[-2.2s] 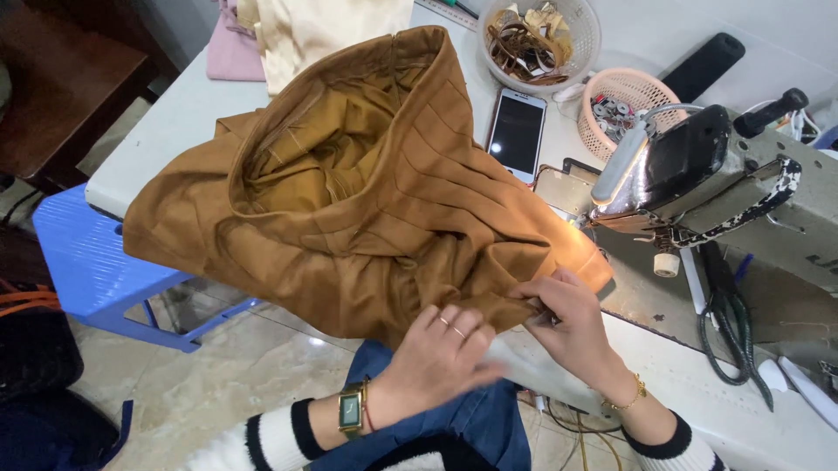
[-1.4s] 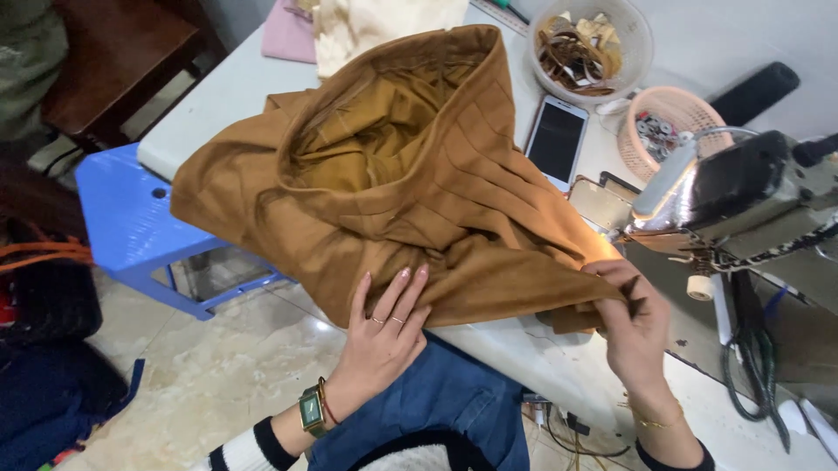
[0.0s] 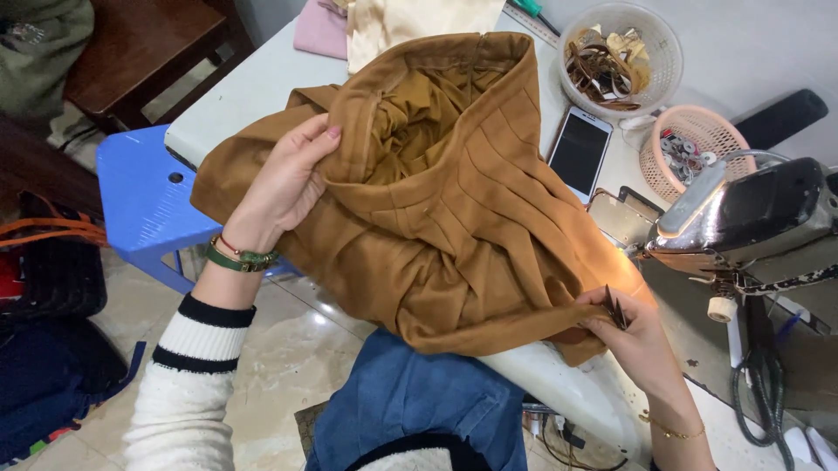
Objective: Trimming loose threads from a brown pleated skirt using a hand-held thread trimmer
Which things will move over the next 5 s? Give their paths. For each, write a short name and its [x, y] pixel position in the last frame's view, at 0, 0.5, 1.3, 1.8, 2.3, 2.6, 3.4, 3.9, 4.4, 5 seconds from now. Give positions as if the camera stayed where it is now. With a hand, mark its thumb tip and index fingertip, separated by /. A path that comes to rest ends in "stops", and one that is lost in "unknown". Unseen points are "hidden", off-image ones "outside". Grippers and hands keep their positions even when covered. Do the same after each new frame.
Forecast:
brown pleated skirt: [426, 209] [424, 208] [417, 207] [415, 206] [415, 189] [428, 186] [423, 185] [428, 184] [432, 185] [434, 191]
small metal thread trimmer: [615, 310] [610, 310] [618, 326] [612, 307] [613, 305] [595, 324] [586, 315] [583, 311] [581, 329] [624, 334]
left hand: [339, 130]/[355, 122] [345, 149]/[323, 97] [519, 333]/[509, 345] [499, 357]/[470, 355] [530, 261]/[545, 281] [549, 279]/[559, 297] [528, 273]/[536, 287] [542, 271]/[553, 287] [552, 277]/[558, 290] [560, 318]/[566, 310]
right hand: [585, 316]/[575, 311] [581, 315]/[569, 308] [589, 324]/[567, 307] [568, 306]/[561, 306] [594, 287]/[599, 274] [590, 323]/[594, 293] [569, 320]/[587, 294] [568, 317]/[586, 293] [560, 305]/[567, 297] [606, 321]/[580, 299]

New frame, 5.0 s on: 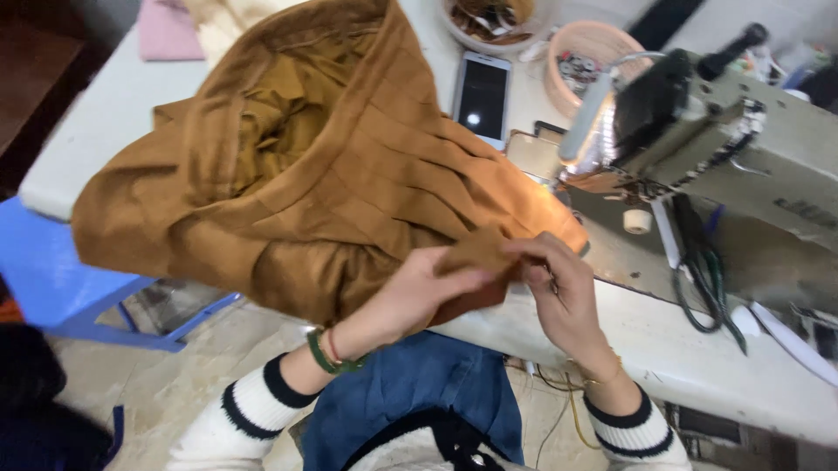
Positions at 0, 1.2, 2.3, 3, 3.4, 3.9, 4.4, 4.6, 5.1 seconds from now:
brown pleated skirt: [325, 181] [340, 189] [322, 176] [330, 174] [336, 174] stops
small metal thread trimmer: [547, 275] [552, 278] [489, 242] [503, 250] [483, 270] [481, 272] [495, 242] [506, 244] [524, 242]
left hand: [486, 275]/[495, 264] [451, 258]/[467, 244] [455, 214]/[461, 216] [456, 220]/[462, 214] [451, 224]/[456, 219] [457, 233]/[459, 227] [465, 234]/[469, 227] [460, 233]/[455, 248] [428, 234]/[426, 226]
right hand: [526, 267]/[502, 251] [530, 256]/[526, 247] [469, 237]/[469, 204] [501, 236]/[486, 217] [479, 241]/[469, 207] [476, 244]/[463, 209] [487, 235]/[481, 202] [483, 237]/[478, 231] [502, 227]/[495, 233]

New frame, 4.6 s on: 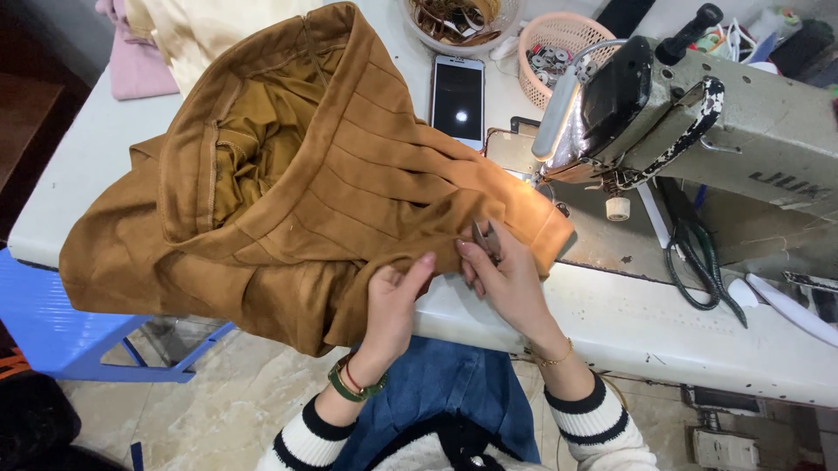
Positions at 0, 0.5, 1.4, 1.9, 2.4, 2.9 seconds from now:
small metal thread trimmer: [488, 249] [506, 245] [446, 269] [468, 255] [498, 243] [484, 248]
left hand: [438, 244]/[436, 260] [407, 249]/[405, 240] [421, 243]/[421, 234] [408, 247]/[418, 242] [396, 235]/[397, 231] [412, 231]/[404, 238]
right hand: [464, 245]/[459, 238] [482, 232]/[476, 239] [448, 254]/[434, 223] [461, 245]/[451, 239] [485, 226]/[473, 232] [481, 245]/[468, 222]

